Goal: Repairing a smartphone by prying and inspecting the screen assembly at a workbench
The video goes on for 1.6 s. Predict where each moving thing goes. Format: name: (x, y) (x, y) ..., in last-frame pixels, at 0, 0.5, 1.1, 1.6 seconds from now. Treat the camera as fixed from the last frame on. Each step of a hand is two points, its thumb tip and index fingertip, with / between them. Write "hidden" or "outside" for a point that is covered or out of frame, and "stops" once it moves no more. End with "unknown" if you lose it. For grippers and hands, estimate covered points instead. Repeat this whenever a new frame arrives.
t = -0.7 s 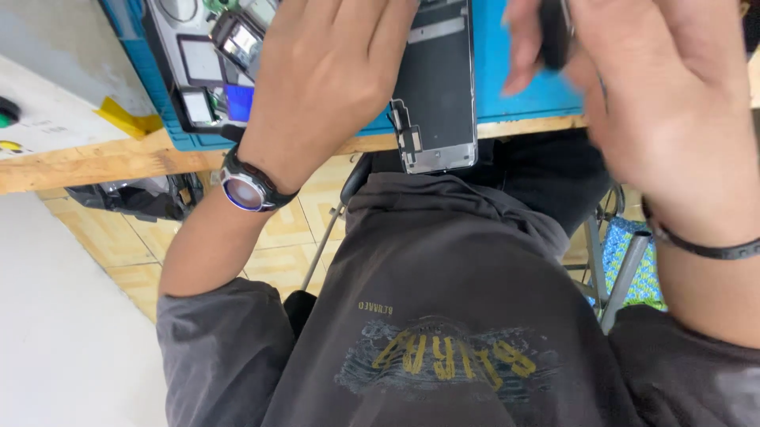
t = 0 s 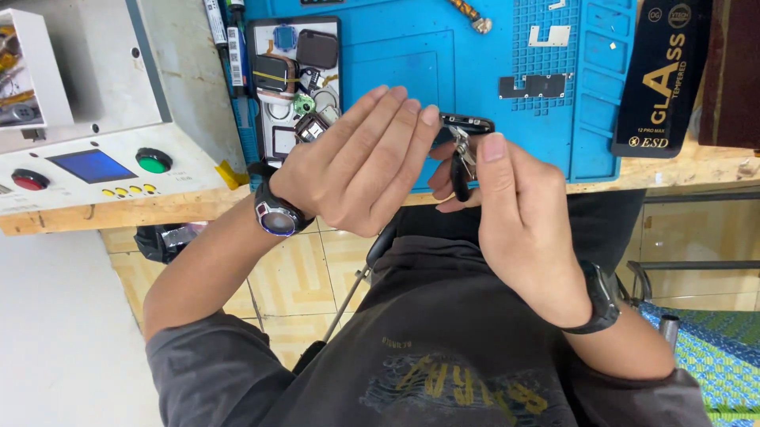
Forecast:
smartphone screen assembly: (457, 123) (469, 123) (453, 124) (464, 140)
left hand: (427, 145)/(432, 111) (430, 160)/(438, 124) (433, 160)/(431, 124) (450, 182)/(437, 147)
right hand: (488, 139)/(434, 171) (483, 138)/(454, 178) (485, 133)/(472, 183) (483, 145)/(455, 201)

